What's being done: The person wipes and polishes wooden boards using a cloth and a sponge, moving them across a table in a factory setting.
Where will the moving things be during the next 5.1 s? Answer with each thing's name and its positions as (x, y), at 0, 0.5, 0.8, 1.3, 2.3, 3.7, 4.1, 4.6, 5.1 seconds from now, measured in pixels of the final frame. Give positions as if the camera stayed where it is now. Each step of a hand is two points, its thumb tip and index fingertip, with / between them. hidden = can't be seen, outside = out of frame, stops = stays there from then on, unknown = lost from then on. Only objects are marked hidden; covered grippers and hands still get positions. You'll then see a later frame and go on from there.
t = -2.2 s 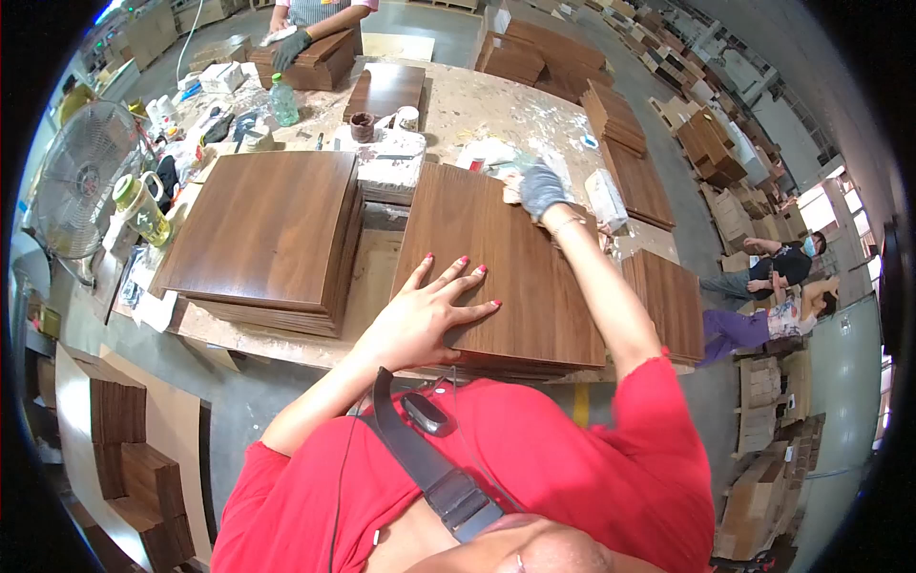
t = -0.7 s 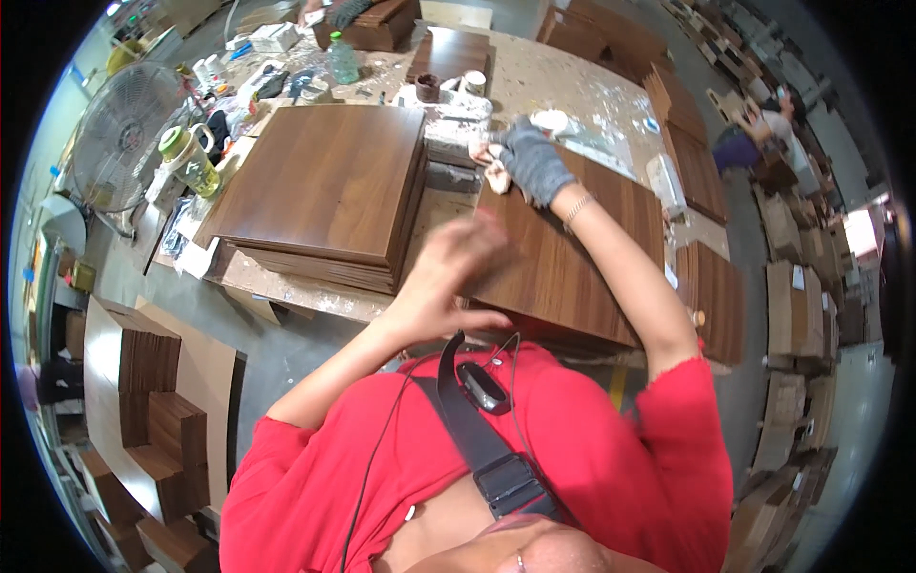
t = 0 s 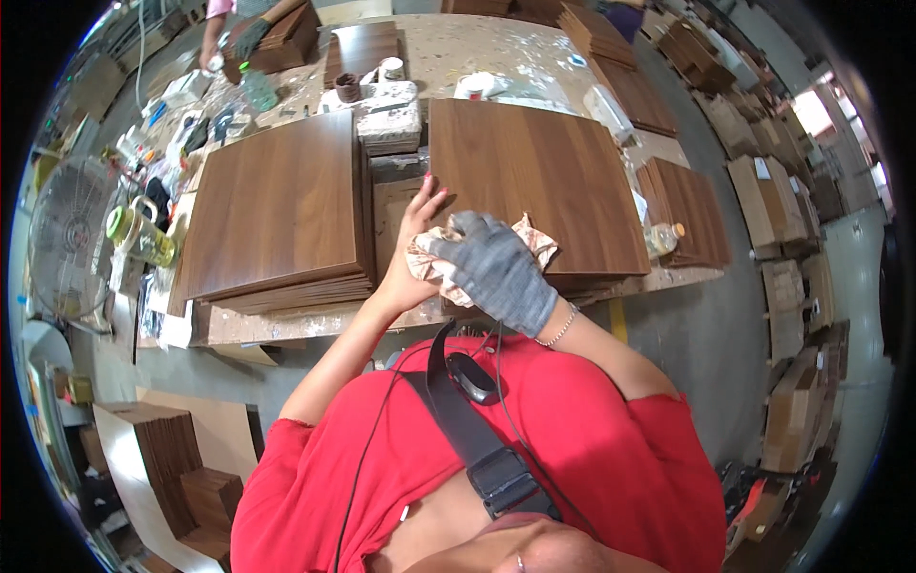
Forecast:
brown wooden board: (532, 186) (532, 186) (532, 186) (543, 193) (594, 88) (535, 199) (560, 201) stops
stained cloth rag: (447, 258) (530, 261) (642, 269) (661, 283) (661, 235) (648, 280) (656, 253) (562, 252) (689, 271)
left hand: (471, 272)/(445, 190) (481, 283)/(487, 231) (477, 282)/(482, 237) (457, 265)/(487, 229) outside (449, 136)/(438, 111) (456, 218)/(459, 185) (481, 302)/(476, 210) (488, 293)/(486, 211)
right hand: (449, 267)/(431, 242) (543, 265)/(542, 245) (635, 273)/(641, 257) (679, 272)/(681, 261) (682, 228)/(680, 213) (668, 256)/(663, 242) (673, 230)/(666, 207) (549, 263)/(552, 235) (683, 258)/(681, 251)

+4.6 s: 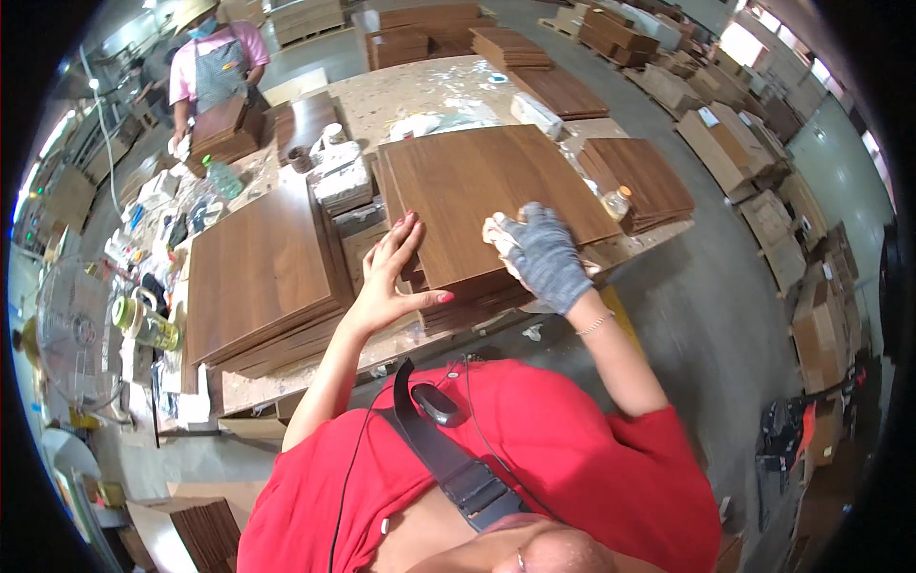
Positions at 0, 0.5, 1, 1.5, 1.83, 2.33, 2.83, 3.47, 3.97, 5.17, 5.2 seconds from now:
stained cloth rag: (505, 239) (637, 220) (591, 194) (567, 169) (450, 235) (484, 249) (541, 229) (506, 210) (592, 191) (423, 205) (423, 213)
left hand: (446, 301)/(421, 226) (449, 292)/(428, 223) (454, 294)/(426, 220) (458, 294)/(425, 219) (450, 296)/(414, 225) (450, 297)/(414, 225) (452, 295)/(418, 224) (443, 286)/(412, 221) (447, 290)/(414, 221) (450, 279)/(426, 231) (452, 280)/(428, 232)
right hand: (496, 252)/(492, 227) (626, 211)/(622, 206) (580, 187)/(574, 183) (560, 162)/(552, 170) (455, 239)/(444, 231) (495, 255)/(485, 243) (545, 242)/(532, 226) (482, 232)/(482, 219) (573, 199)/(566, 187) (426, 193)/(421, 191) (424, 206)/(415, 202)

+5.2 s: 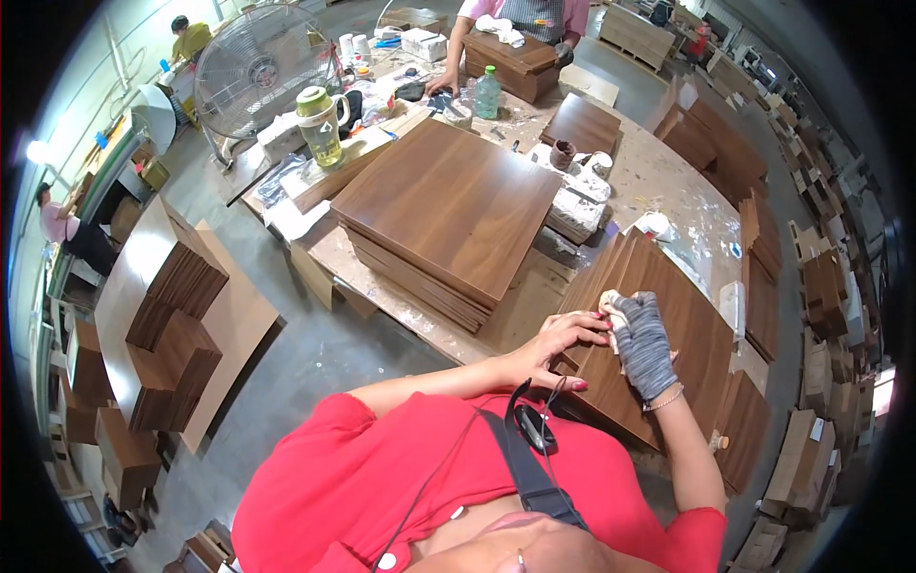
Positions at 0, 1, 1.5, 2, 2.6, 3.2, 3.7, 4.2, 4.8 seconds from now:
stained cloth rag: (614, 315) (727, 337) (664, 268) (624, 280) (626, 331) (634, 406) (653, 442) (641, 390) (714, 434)
left hand: (582, 389)/(607, 340) (576, 385)/(597, 345) (575, 380)/(597, 343) (575, 381)/(601, 332) (575, 380)/(593, 293) (565, 400)/(603, 318) (566, 400)/(605, 326) (581, 411)/(638, 330) (582, 413)/(630, 339)
right hand: (620, 312)/(618, 302) (733, 312)/(726, 320) (660, 252)/(654, 250) (619, 270)/(613, 261) (621, 339)/(615, 319) (621, 419)/(617, 407) (657, 446)/(663, 431) (631, 391)/(650, 380) (723, 431)/(729, 426)

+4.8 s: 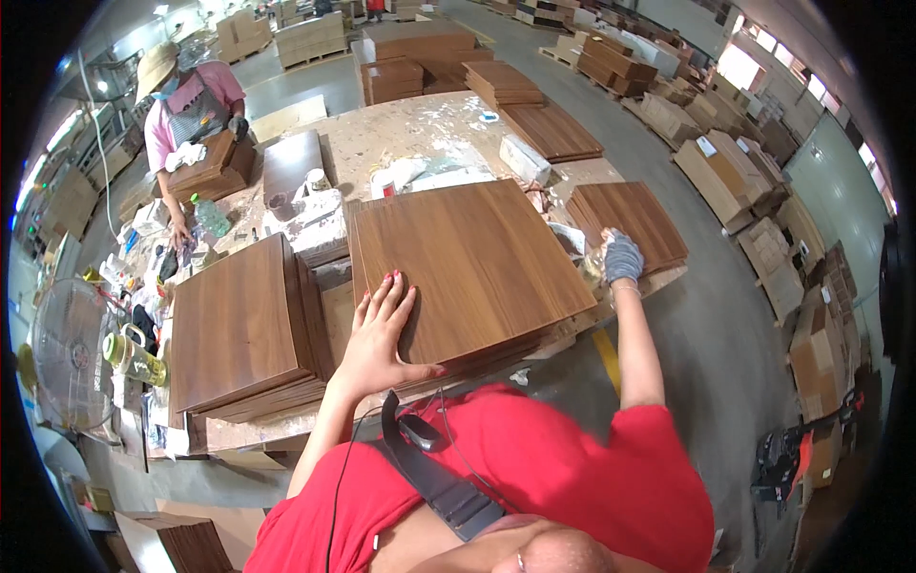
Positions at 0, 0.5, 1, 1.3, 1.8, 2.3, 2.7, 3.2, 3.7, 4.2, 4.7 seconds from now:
stained cloth rag: (604, 251) (606, 259) (618, 265) (665, 300) (680, 293) (677, 316) (611, 272) (610, 273) (479, 301) (401, 232) (550, 182)
small plastic bottle with orange cap: (595, 264) (597, 266) (602, 271) (659, 246) (650, 276) (696, 270) (603, 277) (600, 274) stops
left hand: (437, 373)/(410, 288) (437, 373)/(411, 288) (438, 368)/(411, 286) (434, 372)/(409, 289) (433, 371)/(410, 285) (434, 372)/(413, 287) (434, 371)/(411, 286) (437, 372)/(411, 290) (429, 367)/(408, 311) (431, 373)/(408, 316) (437, 367)/(416, 314)
right hand: (607, 241)/(608, 233) (600, 256)/(610, 236) (620, 248)/(624, 241) (672, 278)/(666, 270) (695, 270)/(704, 259) (678, 300)/(668, 290) (612, 258)/(615, 250) (613, 248)/(615, 242) (471, 318)/(460, 280) (388, 253)/(381, 223) (535, 176)/(528, 176)

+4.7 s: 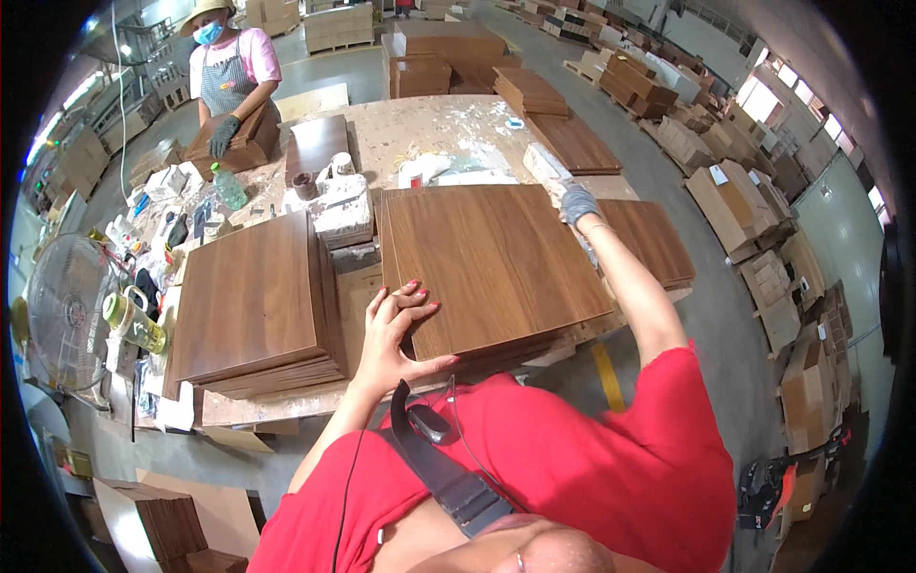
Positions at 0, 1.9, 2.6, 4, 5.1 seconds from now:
stained cloth rag: (558, 193) (393, 250) (438, 312) (499, 206) (493, 295)
left hand: (452, 360)/(435, 307) (443, 356)/(375, 278) (435, 358)/(364, 273) (443, 365)/(436, 313) (435, 369)/(389, 278)
right hand: (544, 187)/(537, 186) (411, 253)/(402, 221) (439, 323)/(430, 293) (484, 214)/(486, 197) (482, 315)/(469, 284)

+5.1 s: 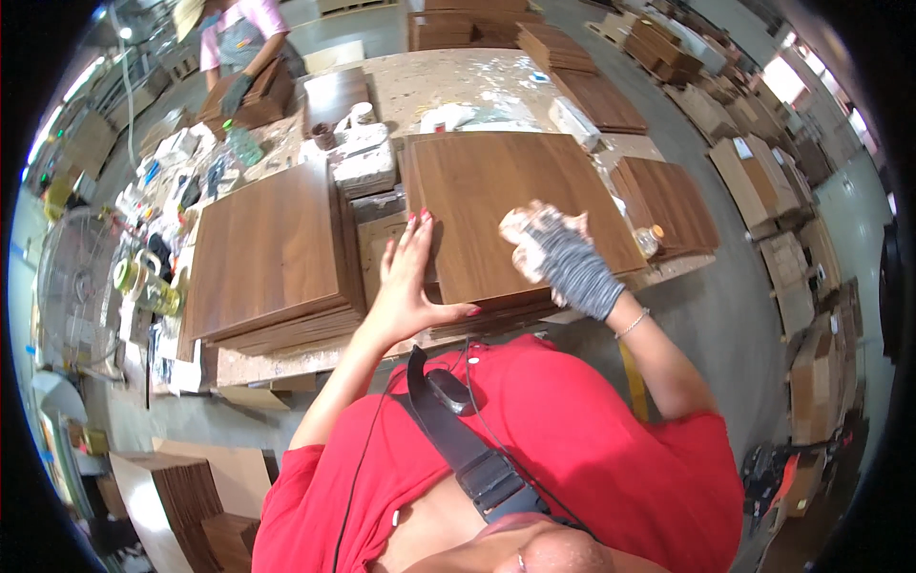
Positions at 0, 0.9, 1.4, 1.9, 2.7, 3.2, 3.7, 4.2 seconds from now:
stained cloth rag: (532, 241) (572, 261) (563, 257) (518, 270) (579, 240) (553, 222) (554, 161) (529, 142)
left hand: (469, 313)/(425, 216) (471, 250)/(473, 214) (468, 248)/(473, 212) (470, 244)/(474, 213) (468, 249)/(476, 222) (473, 267)/(468, 221) (501, 277)/(483, 216) (498, 269)/(477, 214)
right hand: (519, 261)/(508, 227) (546, 268)/(558, 240) (541, 266)/(555, 239) (488, 283)/(495, 257) (554, 242)/(566, 224) (537, 233)/(541, 215) (536, 173)/(533, 158) (527, 145)/(520, 127)

